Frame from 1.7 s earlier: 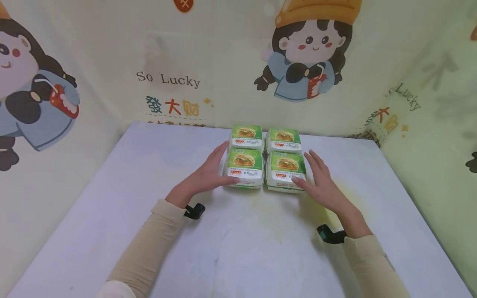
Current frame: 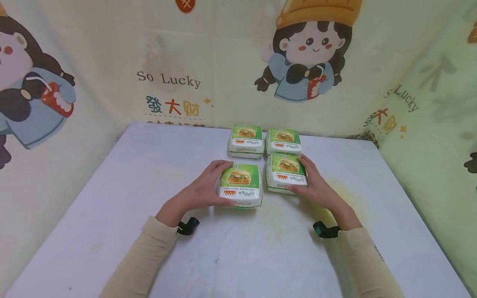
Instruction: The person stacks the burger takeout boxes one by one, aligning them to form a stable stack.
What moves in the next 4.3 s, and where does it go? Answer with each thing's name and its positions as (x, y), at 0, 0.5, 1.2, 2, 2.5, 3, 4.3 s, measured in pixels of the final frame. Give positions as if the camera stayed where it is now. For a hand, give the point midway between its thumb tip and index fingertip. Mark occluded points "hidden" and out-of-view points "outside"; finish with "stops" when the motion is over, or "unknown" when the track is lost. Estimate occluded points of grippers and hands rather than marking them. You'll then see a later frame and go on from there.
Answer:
green and white burger box: (241, 185) (242, 194) (239, 197) (233, 202) stops
green and white burger box: (287, 172) (286, 172) (290, 171) (290, 164) (279, 167) (255, 177) (246, 184)
left hand: (233, 184) (237, 194) unknown
right hand: (294, 173) (293, 173) (299, 171) (300, 165) (286, 168) (261, 180) (255, 187)

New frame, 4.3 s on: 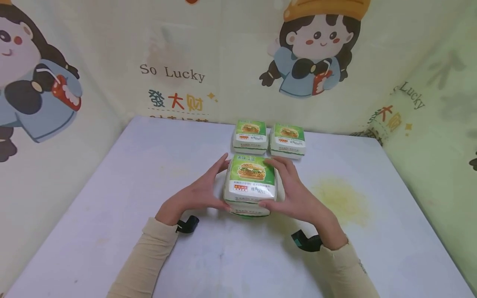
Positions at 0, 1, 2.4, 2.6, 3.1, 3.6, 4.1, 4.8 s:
right hand: (262, 184) (288, 154) (294, 135) (293, 137) (293, 140) (298, 141) (304, 142) (309, 141)

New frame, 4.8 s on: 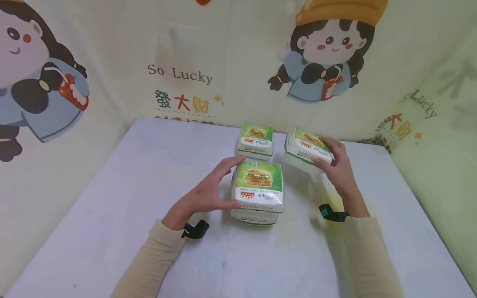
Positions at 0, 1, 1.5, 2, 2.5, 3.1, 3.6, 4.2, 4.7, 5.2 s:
green and white burger box: (308, 150) (310, 151) (303, 150) (286, 159) (278, 165) (268, 168) stops
left hand: (243, 183) (244, 184) (245, 182) (245, 181) (245, 181) (243, 180) (243, 182) (244, 183) (244, 182) (243, 171)
right hand: (318, 147) (321, 149) (316, 151) (300, 162) (291, 171) (281, 175) (284, 174) (285, 176) (294, 173) (319, 148)

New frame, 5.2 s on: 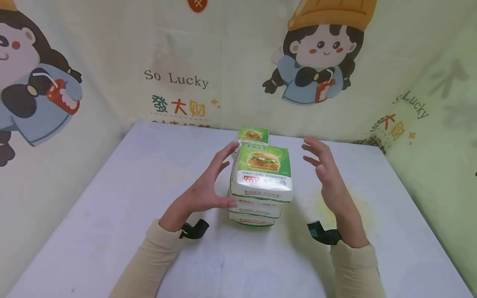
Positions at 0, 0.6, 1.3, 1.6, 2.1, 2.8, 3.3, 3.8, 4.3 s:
green and white burger box: (253, 136) (253, 136) (253, 136) (253, 136) (253, 136) (254, 133) (259, 129) (263, 126) (270, 123)
right hand: (310, 149) (299, 134) (276, 135) (270, 134) (266, 137) (265, 139) (267, 135) (273, 128) (282, 118)

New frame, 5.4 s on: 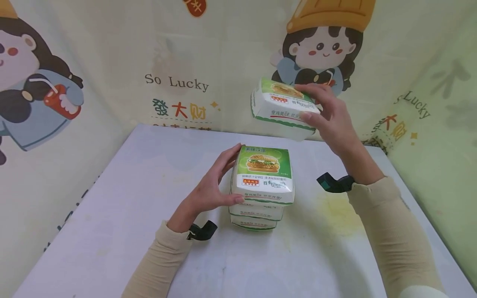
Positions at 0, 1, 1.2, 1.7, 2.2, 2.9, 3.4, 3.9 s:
green and white burger box: (285, 108) (274, 143) (271, 147) (272, 145) (270, 144) (268, 147) stops
right hand: (298, 98) (289, 133) (285, 138) (286, 136) (284, 136) (282, 140) (283, 143) (285, 145)

